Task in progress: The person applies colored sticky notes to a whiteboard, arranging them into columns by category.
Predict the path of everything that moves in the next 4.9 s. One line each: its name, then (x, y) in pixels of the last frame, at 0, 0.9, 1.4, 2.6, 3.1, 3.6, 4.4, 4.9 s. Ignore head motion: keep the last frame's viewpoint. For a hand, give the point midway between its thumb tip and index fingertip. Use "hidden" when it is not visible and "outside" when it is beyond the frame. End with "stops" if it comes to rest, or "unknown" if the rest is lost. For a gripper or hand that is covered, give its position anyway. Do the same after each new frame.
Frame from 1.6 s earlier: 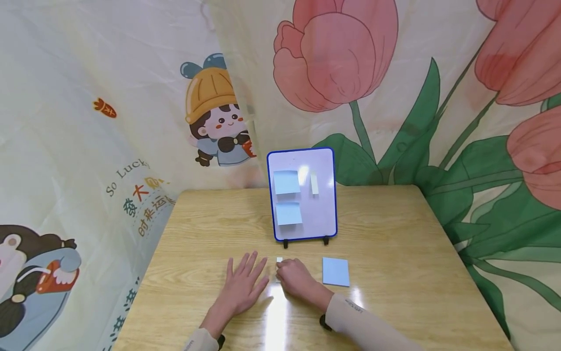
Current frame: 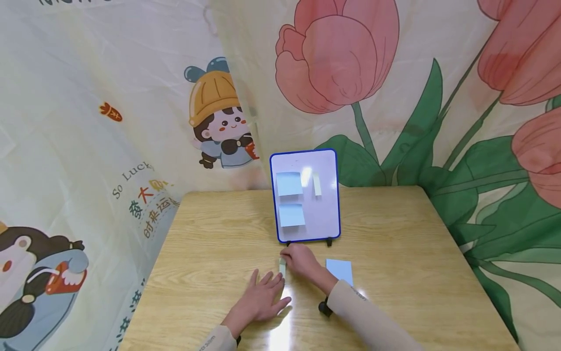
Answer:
narrow pale green sticky note: (282, 264) (285, 251) (285, 256) (323, 229) (322, 210) (320, 205) (318, 210) (317, 210)
right hand: (279, 257) (285, 245) (285, 252) (320, 229) (322, 208) (322, 204) (318, 218) (319, 222)

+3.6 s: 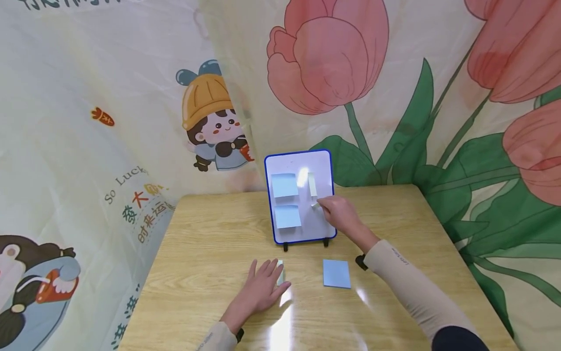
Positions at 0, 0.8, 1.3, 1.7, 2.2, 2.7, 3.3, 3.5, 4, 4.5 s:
left hand: (284, 275) (292, 262) (308, 231) unknown
right hand: (317, 205) (314, 219) (315, 223) (315, 224) (317, 224) (316, 225) (314, 224) (311, 223) (310, 225) (310, 228)

